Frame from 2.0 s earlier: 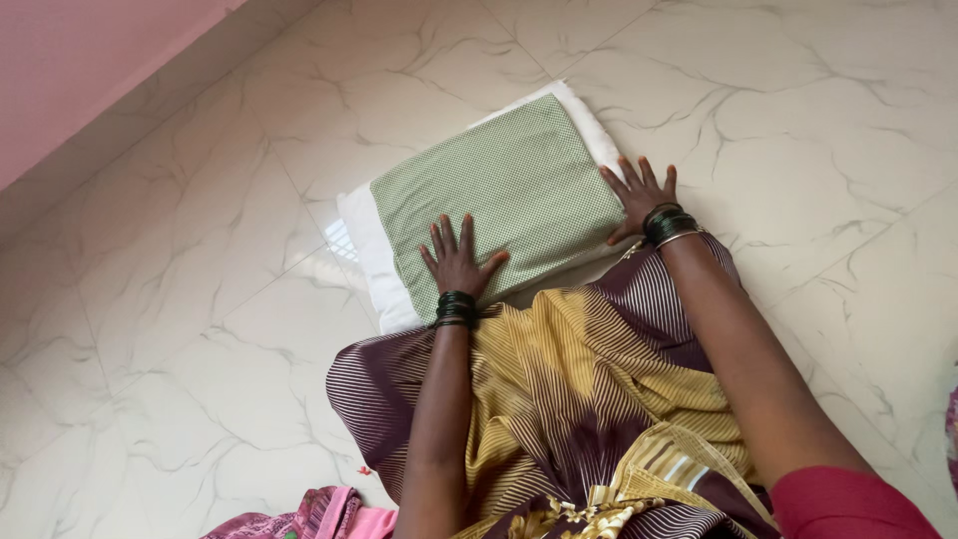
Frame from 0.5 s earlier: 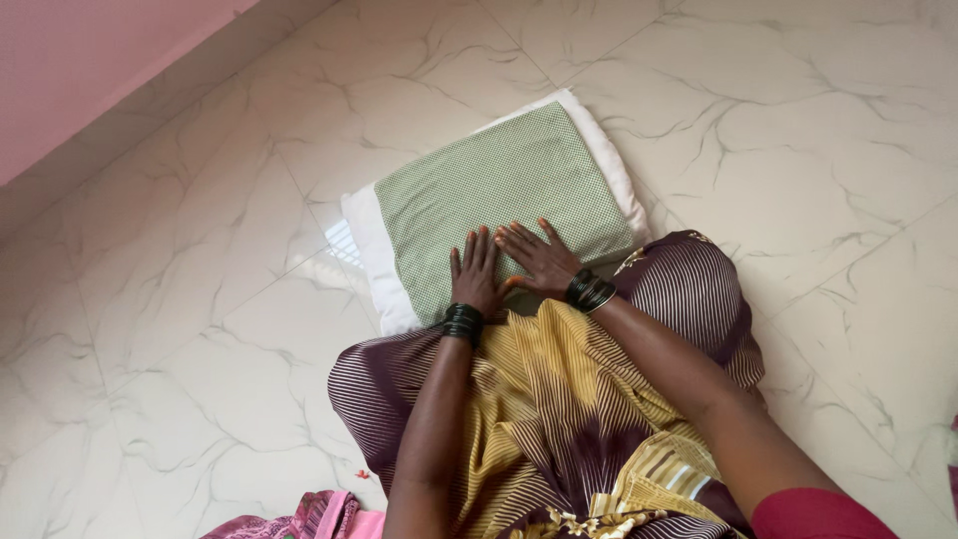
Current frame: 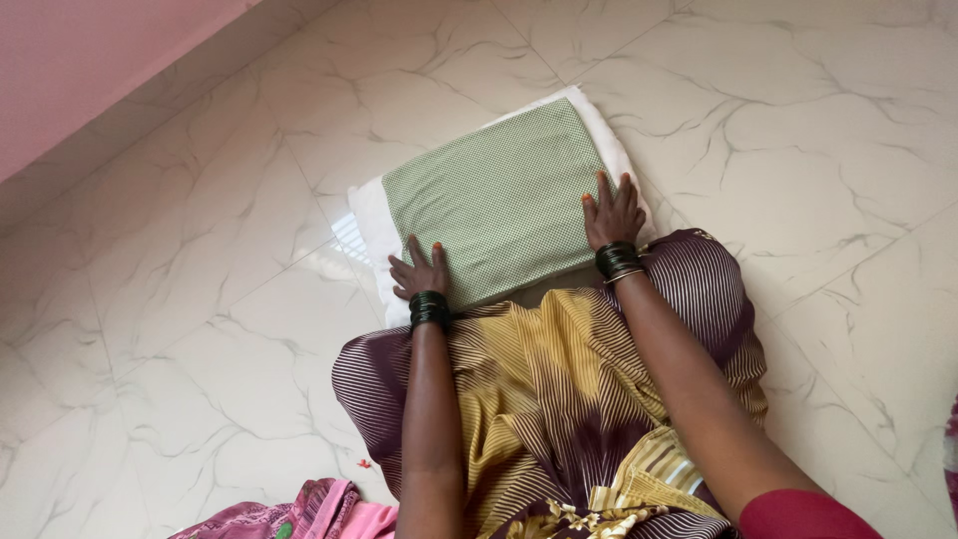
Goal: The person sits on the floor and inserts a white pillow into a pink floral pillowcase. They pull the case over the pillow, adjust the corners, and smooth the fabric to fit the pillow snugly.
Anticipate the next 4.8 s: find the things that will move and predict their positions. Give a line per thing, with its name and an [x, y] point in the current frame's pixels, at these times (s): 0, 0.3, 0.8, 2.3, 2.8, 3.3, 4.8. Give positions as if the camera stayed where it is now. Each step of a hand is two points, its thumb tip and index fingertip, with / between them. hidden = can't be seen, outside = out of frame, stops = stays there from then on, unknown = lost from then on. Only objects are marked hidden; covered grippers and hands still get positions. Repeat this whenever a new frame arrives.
left hand: [441, 241]/[409, 235] [437, 244]/[409, 234] [445, 245]/[434, 233] [461, 236]/[431, 219] [462, 236]/[431, 219] [458, 234]/[427, 217] [464, 188]/[442, 169]
right hand: [581, 196]/[604, 171] [584, 197]/[619, 179] [581, 214]/[607, 184] [528, 160]/[551, 132] [507, 180]/[516, 148] [613, 165]/[629, 151] [544, 230]/[548, 190]

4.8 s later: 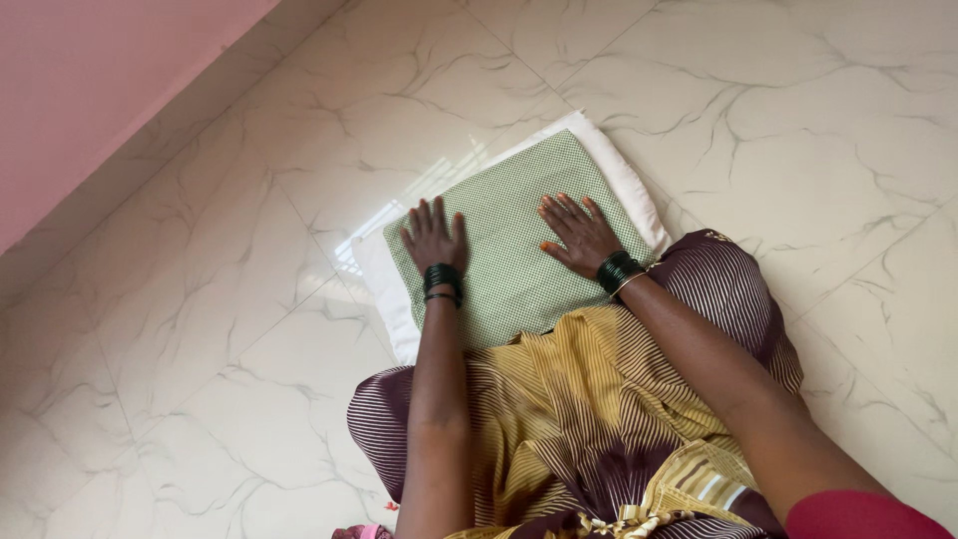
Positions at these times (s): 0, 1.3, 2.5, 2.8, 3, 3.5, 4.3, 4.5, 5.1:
green checkered pillowcase: [512, 246] [512, 246] [500, 229] [498, 231] [503, 230] [508, 228] [513, 221] stops
white pillow: [507, 247] [507, 247] [499, 233] [495, 238] [499, 237] [503, 234] [508, 229] [509, 227] [506, 235]
left hand: [458, 214]/[435, 197] [502, 268]/[462, 243] [498, 292]/[458, 253] [448, 288]/[405, 284] [459, 293]/[416, 285] [420, 320]/[394, 304] [459, 280]/[430, 266] [453, 277]/[427, 264] [459, 285]/[421, 267]
right hand: [542, 247]/[542, 206] [567, 213]/[591, 179] [609, 268]/[598, 190] [606, 267]/[593, 191] [618, 261]/[601, 188] [621, 260]/[606, 191] [624, 254]/[609, 187] [629, 248]/[610, 187] [597, 205]/[630, 165]

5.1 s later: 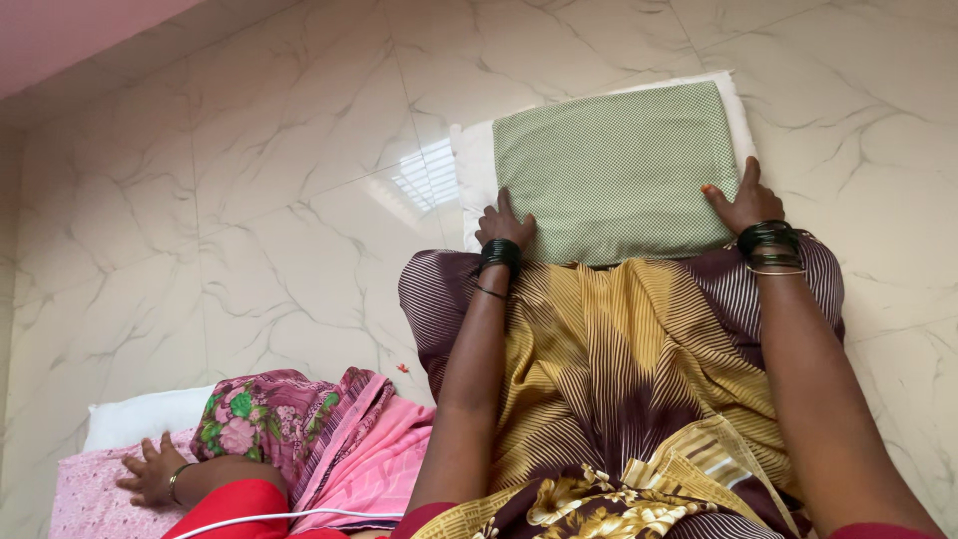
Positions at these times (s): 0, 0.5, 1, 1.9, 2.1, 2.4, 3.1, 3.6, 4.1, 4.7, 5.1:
green checkered pillowcase: [615, 175] [617, 185] [617, 185] [617, 185] [617, 185] [615, 193] [649, 60] [613, 167] [618, 175] [623, 181] [611, 187]
left hand: [530, 217]/[500, 186] [553, 189]/[554, 167] [558, 178]/[540, 152] [559, 180]/[538, 152] [542, 164]/[516, 145] [514, 150]/[496, 145] [484, 119]/[483, 117] [513, 221]/[489, 192] [514, 192]/[502, 173] [564, 179]/[545, 157] [507, 200]/[514, 179]
right hand: [704, 186]/[756, 156] [654, 176]/[669, 160] [674, 151]/[684, 131] [744, 112]/[771, 91] [743, 128]/[769, 107] [715, 136]/[747, 105] [844, 67]/[846, 65] [727, 190]/[751, 179] [735, 178]/[750, 164] [682, 167]/[708, 143] [719, 178]/[714, 155]

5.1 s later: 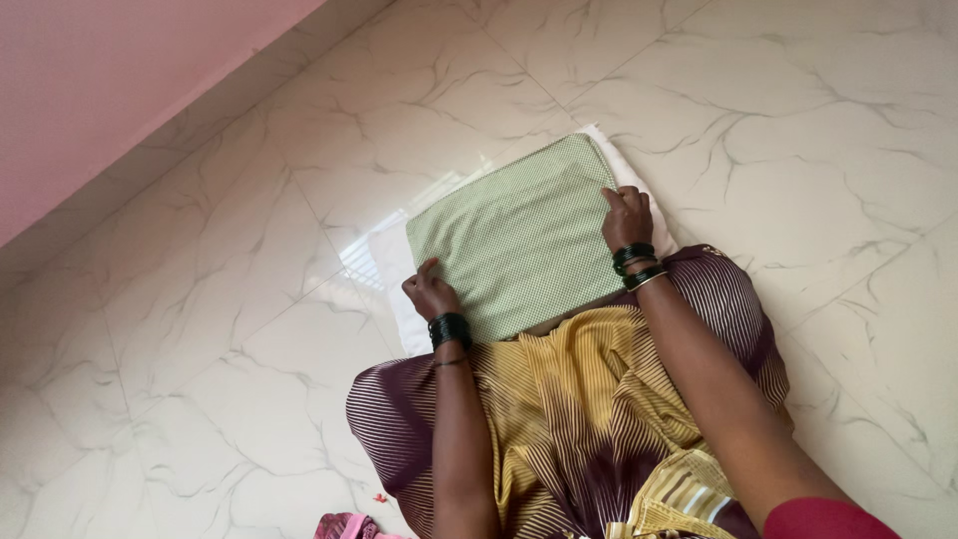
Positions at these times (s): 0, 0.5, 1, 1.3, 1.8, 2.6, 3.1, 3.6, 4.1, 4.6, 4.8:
green checkered pillowcase: [524, 244] [526, 250] [528, 251] [516, 244] [527, 235] [524, 230] [528, 215] [529, 216] [525, 219] [526, 234] [528, 243]
left hand: [433, 284]/[433, 262] [486, 238]/[483, 227] [433, 248]/[420, 237] [413, 250]/[402, 226] [493, 245]/[476, 221] [485, 323]/[441, 285] [452, 294]/[427, 294] [445, 291]/[432, 307] [437, 289]/[432, 302] [451, 312]/[451, 300] [442, 302]/[438, 295]
right hand: [616, 209]/[604, 191] [522, 233]/[523, 212] [585, 182]/[592, 155] [605, 162]/[591, 139] [518, 244]/[523, 209] [622, 236]/[626, 213] [627, 216]/[643, 232] [622, 228]/[643, 227] [634, 229]/[646, 227] [638, 236]/[633, 232] [638, 230]/[637, 226]

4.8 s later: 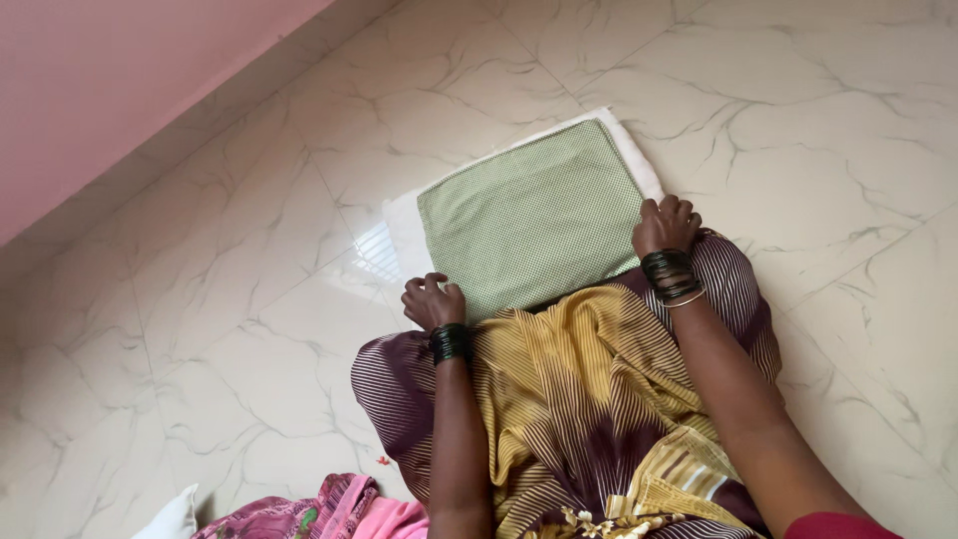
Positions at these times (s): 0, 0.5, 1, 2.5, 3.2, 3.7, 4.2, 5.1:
green checkered pillowcase: [533, 222] [549, 189] [549, 189] [549, 189] [549, 189] [532, 184] [532, 191] [555, 227]
white pillow: [527, 223] [527, 223] [527, 223] [527, 223] [527, 223] [520, 195] stops
left hand: [447, 287]/[444, 279] [493, 234]/[472, 206] [493, 232]/[471, 209] [500, 235]/[470, 223] [512, 226]/[499, 198] [460, 242]/[423, 230] [454, 280]/[424, 269] [366, 277]/[377, 258]
right hand: [647, 221]/[646, 217] [484, 240]/[484, 219] [579, 165]/[592, 139] [637, 185]/[642, 154] [515, 250]/[513, 212] [638, 175]/[652, 170] [629, 216]/[637, 218] [733, 173]/[724, 162]

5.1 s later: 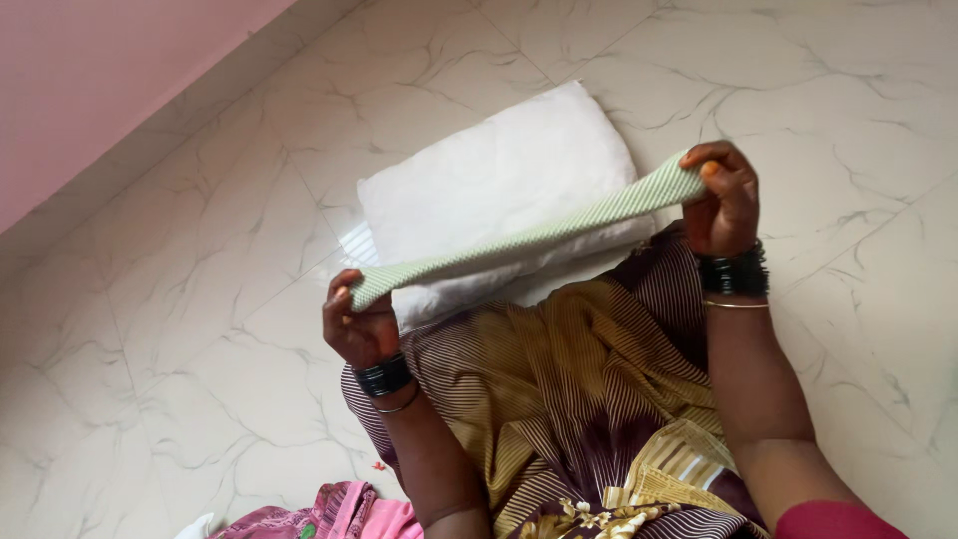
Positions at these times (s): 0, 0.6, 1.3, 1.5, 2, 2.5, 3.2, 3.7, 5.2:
green checkered pillowcase: [524, 240] [493, 190] [509, 224] [508, 228] [511, 248] stops
white pillow: [501, 204] [501, 204] [505, 226] [505, 231] [513, 249] stops
left hand: [343, 293]/[354, 274] [424, 226]/[387, 209] [430, 268]/[408, 282] [439, 271]/[404, 274] [547, 291]/[525, 259] [494, 295]/[466, 272] [498, 300]/[463, 267] [476, 279]/[449, 251] [432, 263]/[416, 257]
right hand: [703, 172]/[693, 161] [569, 143]/[582, 115] [614, 174]/[626, 192] [597, 190]/[617, 181] [555, 230]/[569, 197] [527, 248]/[538, 219] [571, 181]/[579, 160] [483, 256]/[483, 222] [596, 169]/[615, 142]

